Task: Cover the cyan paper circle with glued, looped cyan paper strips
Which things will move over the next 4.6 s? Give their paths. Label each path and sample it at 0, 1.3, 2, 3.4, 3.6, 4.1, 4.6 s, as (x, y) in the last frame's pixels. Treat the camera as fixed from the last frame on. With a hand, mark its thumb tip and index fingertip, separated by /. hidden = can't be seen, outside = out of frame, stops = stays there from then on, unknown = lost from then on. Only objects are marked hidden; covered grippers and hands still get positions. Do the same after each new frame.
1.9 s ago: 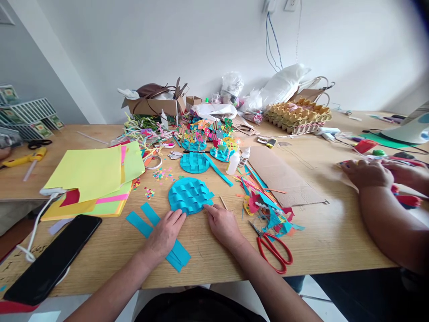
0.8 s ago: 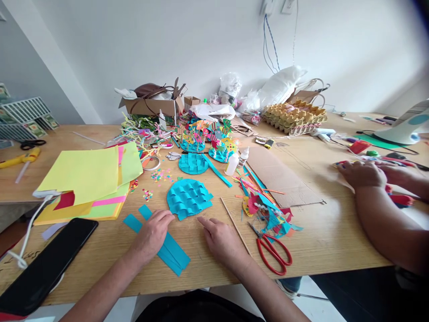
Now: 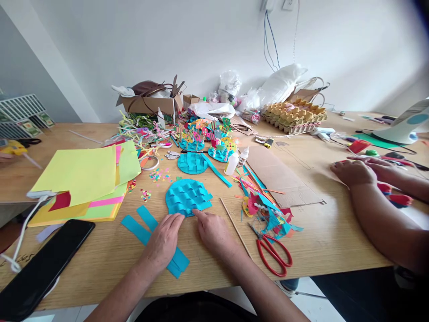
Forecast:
cyan paper circle with looped strips: (188, 197) (188, 197) (188, 197) (188, 199) (188, 199) (189, 201) (186, 208)
left hand: (173, 226)/(185, 217) (174, 225)/(186, 218) (174, 225)/(185, 218) (172, 183)/(177, 182) (174, 184)/(178, 182) (175, 187)/(171, 190) (168, 213)/(163, 212)
right hand: (200, 220)/(192, 213) (210, 213)/(202, 208) (209, 214)/(201, 208) (209, 221)/(208, 210) (210, 220)/(208, 210) (216, 218)/(216, 210) (214, 247)/(208, 247)

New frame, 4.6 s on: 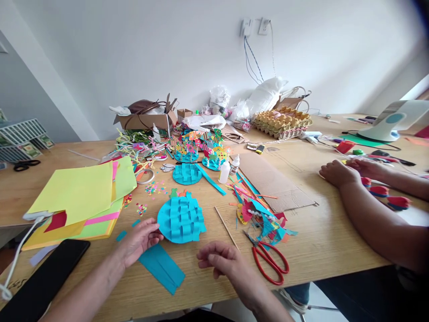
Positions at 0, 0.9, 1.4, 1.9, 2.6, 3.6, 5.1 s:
cyan paper circle with looped strips: (181, 219) (190, 217) (195, 222) (191, 221) (228, 200) (204, 216) (190, 225)
small colorful paper cutouts: hidden hidden hidden hidden (188, 210) (175, 200) (174, 197)
left hand: (163, 225)/(158, 225) (181, 252)/(186, 259) (176, 241)/(173, 243) (180, 238)/(174, 242) (185, 232)/(195, 219) (172, 200)/(174, 192) (145, 248)/(152, 236)
right hand: (207, 257)/(201, 258) (206, 234)/(207, 231) (215, 240)/(216, 236) (205, 234)/(214, 237) (248, 220)/(256, 220) (224, 226)/(232, 227) (229, 261)/(228, 266)

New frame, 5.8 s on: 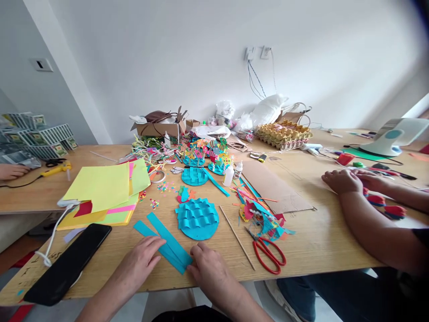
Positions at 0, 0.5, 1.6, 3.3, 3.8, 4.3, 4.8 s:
long cyan paper strip: (217, 183) (217, 183) (217, 183) (216, 179) (233, 190) (270, 202) (218, 227)
left hand: (156, 252)/(168, 243) (151, 240)/(161, 227) (167, 242)/(173, 236) unknown
right hand: (194, 266)/(192, 261) (191, 260)/(189, 255) (226, 196)/(228, 196) (224, 193)/(227, 190) (243, 192)/(241, 193) (282, 211)/(278, 211) (248, 221)/(244, 226)

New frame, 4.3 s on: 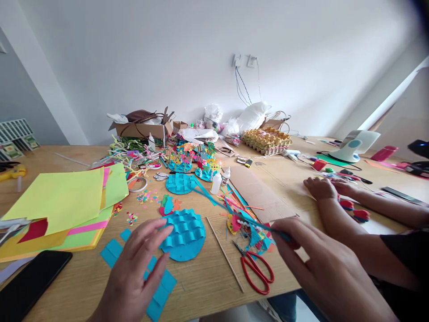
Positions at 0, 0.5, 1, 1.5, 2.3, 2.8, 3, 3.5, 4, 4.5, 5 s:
long cyan paper strip: (263, 226) (203, 262) (158, 278) (125, 290) (190, 290) (194, 294) (171, 294) (188, 308) (207, 298) (172, 301) (170, 286)
white plastic glue bottle: (217, 183) (217, 183) (217, 183) (221, 173) (230, 213) (217, 221) (216, 225) (205, 233) (208, 243) (199, 231) (191, 231)
left hand: (162, 252)/(171, 231) (184, 272)/(194, 265) unknown
right hand: (275, 236)/(271, 235) (238, 251)/(233, 258) (221, 189)/(220, 185) (217, 178)/(219, 176) (231, 222)/(232, 216) (224, 231)/(224, 225) (220, 231)/(222, 225) (206, 236)/(212, 229) (206, 251)/(213, 233) (192, 236)/(196, 225) (183, 238)/(188, 230)

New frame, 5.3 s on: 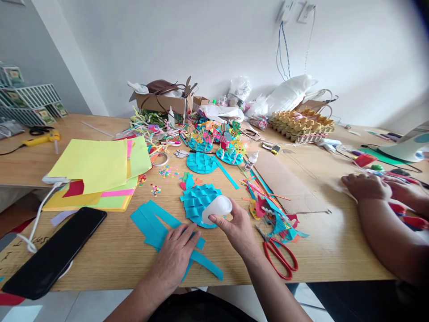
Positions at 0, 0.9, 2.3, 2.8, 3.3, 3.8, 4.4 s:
left hand: (191, 242)/(200, 233) (188, 237)/(201, 231) (185, 237)/(197, 226) stops
right hand: (210, 214)/(214, 209) (204, 214)/(210, 210) stops

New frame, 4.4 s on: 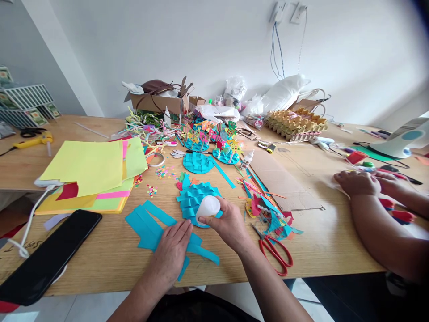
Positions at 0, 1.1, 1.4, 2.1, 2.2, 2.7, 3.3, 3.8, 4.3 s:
white plastic glue bottle: (208, 208) (206, 207) (206, 208) (211, 206) (217, 206) (229, 203) (224, 205) stops
right hand: (199, 216)/(204, 211) (198, 215)/(203, 211) (197, 217)/(203, 211) (201, 214)/(207, 207) (205, 212)/(212, 206) (218, 211)/(223, 202) (215, 213)/(219, 202) (212, 213)/(216, 206) (213, 212)/(216, 207)

